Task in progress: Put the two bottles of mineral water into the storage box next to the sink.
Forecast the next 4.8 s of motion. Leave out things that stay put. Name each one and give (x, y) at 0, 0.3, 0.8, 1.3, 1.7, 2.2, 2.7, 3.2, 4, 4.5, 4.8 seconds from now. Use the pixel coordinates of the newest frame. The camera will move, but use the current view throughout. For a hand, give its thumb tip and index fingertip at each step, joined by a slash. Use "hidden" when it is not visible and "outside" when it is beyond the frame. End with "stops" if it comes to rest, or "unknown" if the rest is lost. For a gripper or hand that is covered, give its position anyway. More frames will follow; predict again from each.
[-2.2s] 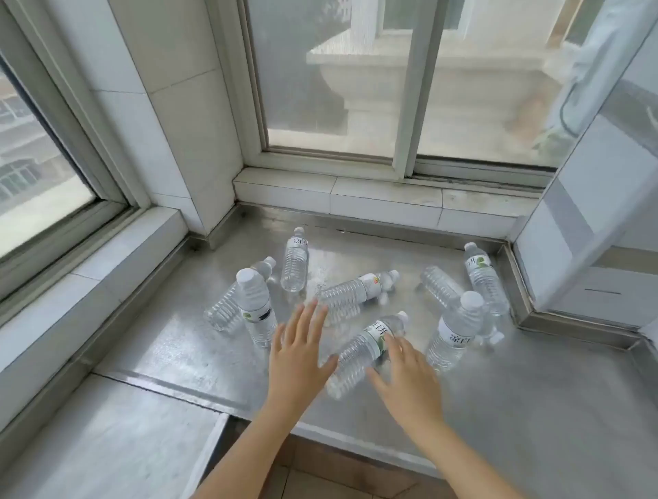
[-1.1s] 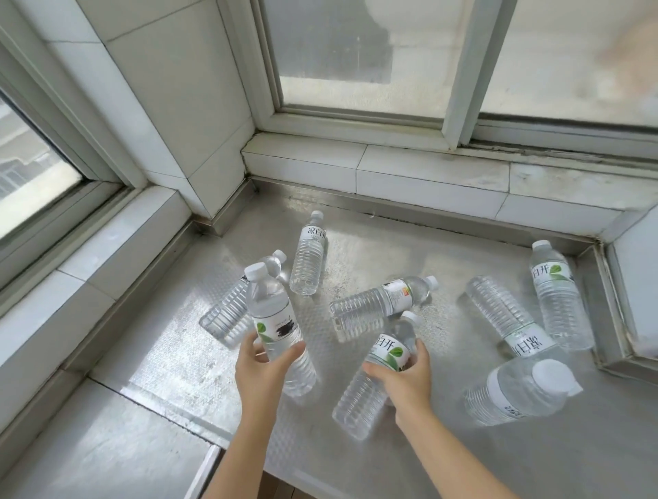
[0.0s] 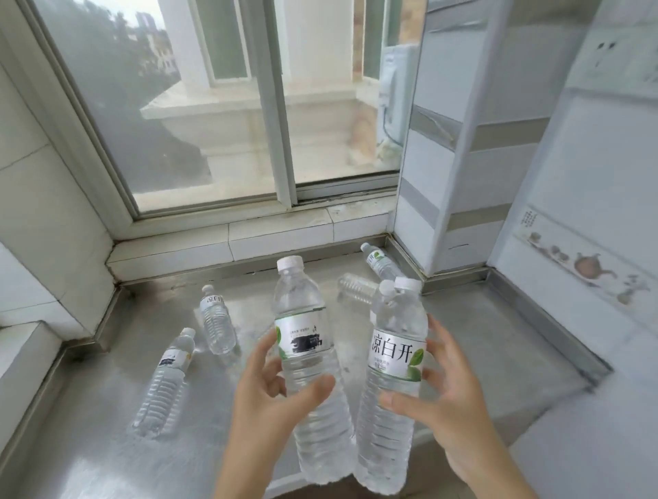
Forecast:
water bottle with scribbled label: (311, 372) (388, 418) outside hidden hidden hidden hidden hidden hidden hidden hidden
water bottle with green leaf label: (393, 385) (477, 458) outside hidden hidden hidden hidden hidden hidden hidden hidden
left hand: (336, 390)/(292, 326) (408, 463)/(366, 349) outside unknown
right hand: (381, 414)/(417, 316) outside/(509, 381) outside unknown

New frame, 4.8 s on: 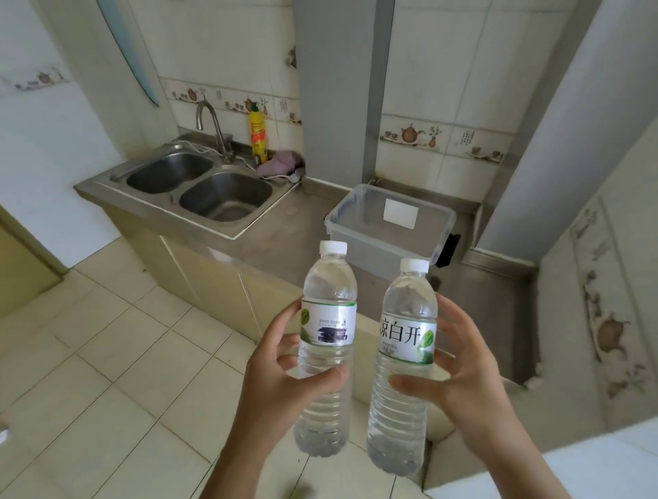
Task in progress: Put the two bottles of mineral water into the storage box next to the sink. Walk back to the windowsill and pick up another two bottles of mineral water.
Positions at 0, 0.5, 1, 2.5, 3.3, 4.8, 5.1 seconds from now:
water bottle with scribbled label: (327, 350) (356, 183) (408, 168) (411, 197) (398, 175) hidden hidden
water bottle with green leaf label: (404, 367) (394, 211) (432, 160) (436, 189) (417, 177) hidden hidden
left hand: (349, 380)/(309, 299) (370, 214)/(354, 172) (411, 197)/(403, 161) (415, 215)/(407, 195) (400, 217)/(410, 210) unknown
right hand: (391, 393)/(423, 302) (389, 241)/(427, 196) (421, 184)/(454, 157) (431, 208)/(447, 193) (412, 237)/(431, 239) unknown

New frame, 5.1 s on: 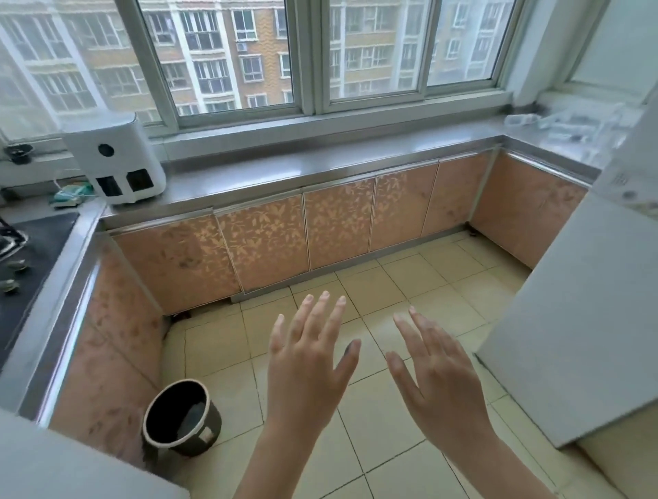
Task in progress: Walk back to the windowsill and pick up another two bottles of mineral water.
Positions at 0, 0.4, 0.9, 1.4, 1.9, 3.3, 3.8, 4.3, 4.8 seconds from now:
left hand: (354, 340)/(339, 301) (389, 253)/(382, 230) (438, 180)/(430, 169) (454, 149)/(451, 141) (473, 125)/(473, 120) (574, 107)/(573, 106) (596, 107)/(593, 108) (586, 120)/(585, 116) (572, 133)/(580, 129)
right hand: (393, 351)/(397, 323) (417, 263)/(423, 253) (458, 182)/(460, 185) (465, 152)/(470, 153) (482, 125)/(489, 128) (587, 107)/(595, 111) (604, 126)/(621, 121) (602, 127)/(617, 127) (606, 128)/(616, 129)

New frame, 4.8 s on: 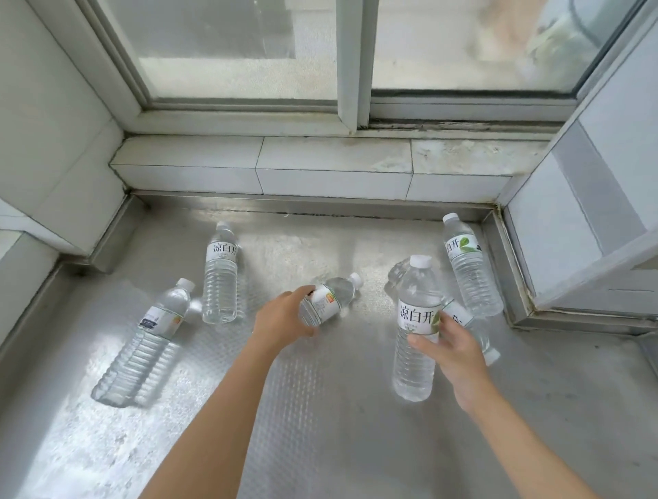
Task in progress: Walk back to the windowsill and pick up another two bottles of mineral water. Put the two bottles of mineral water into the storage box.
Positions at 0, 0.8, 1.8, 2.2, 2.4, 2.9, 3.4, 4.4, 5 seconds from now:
water bottle with orange-marked label: (319, 305) (399, 351) hidden hidden hidden hidden hidden hidden hidden
water bottle with green leaf label: (416, 329) (499, 414) hidden hidden hidden hidden hidden hidden hidden
left hand: (315, 331)/(312, 288) (417, 377)/(398, 314) unknown
right hand: (407, 343)/(417, 313) (479, 427)/(511, 392) unknown

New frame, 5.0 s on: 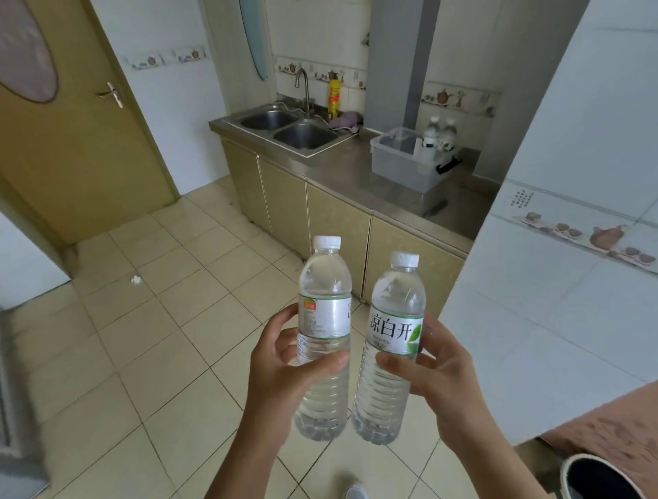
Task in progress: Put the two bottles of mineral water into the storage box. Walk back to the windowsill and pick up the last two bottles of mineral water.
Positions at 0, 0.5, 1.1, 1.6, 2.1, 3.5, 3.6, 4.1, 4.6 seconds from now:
water bottle with orange-marked label: (324, 339) (335, 210) (360, 143) (403, 118) (427, 113) (423, 147) stops
water bottle with green leaf label: (390, 348) (371, 210) (383, 141) (424, 121) (443, 119) (438, 144) stops
left hand: (347, 364)/(311, 305) (347, 216)/(326, 186) (363, 145)/(358, 126) (407, 119)/(401, 104) (428, 114)/(426, 102) (425, 150)/(422, 138) (424, 144)/(422, 136) (421, 126)/(425, 119) (442, 129)/(458, 125)
right hand: (384, 363)/(394, 317) (363, 217)/(377, 189) (374, 145)/(389, 130) (415, 124)/(433, 114) (432, 121)/(455, 115) (427, 147)/(446, 139) (428, 145)/(447, 139) (432, 138)/(443, 130) (443, 136)/(462, 136)

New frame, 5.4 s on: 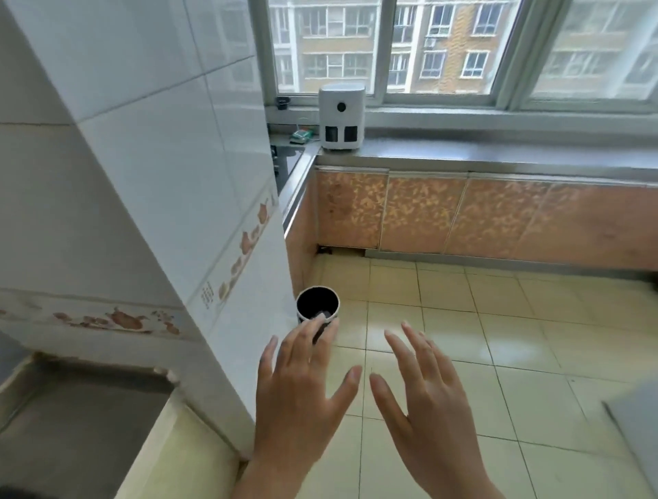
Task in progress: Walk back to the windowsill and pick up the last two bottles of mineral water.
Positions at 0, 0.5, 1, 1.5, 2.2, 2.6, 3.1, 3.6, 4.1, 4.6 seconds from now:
left hand: (354, 365)/(334, 327) (439, 257)/(430, 233) (489, 217)/(485, 200) (542, 174)/(536, 162) (587, 137)/(584, 133) (637, 133)/(637, 129) outside outside outside outside
right hand: (377, 373)/(386, 334) (463, 272)/(476, 256) (507, 225)/(519, 218) (567, 177)/(575, 173) (610, 136)/(621, 140) outside outside outside outside outside

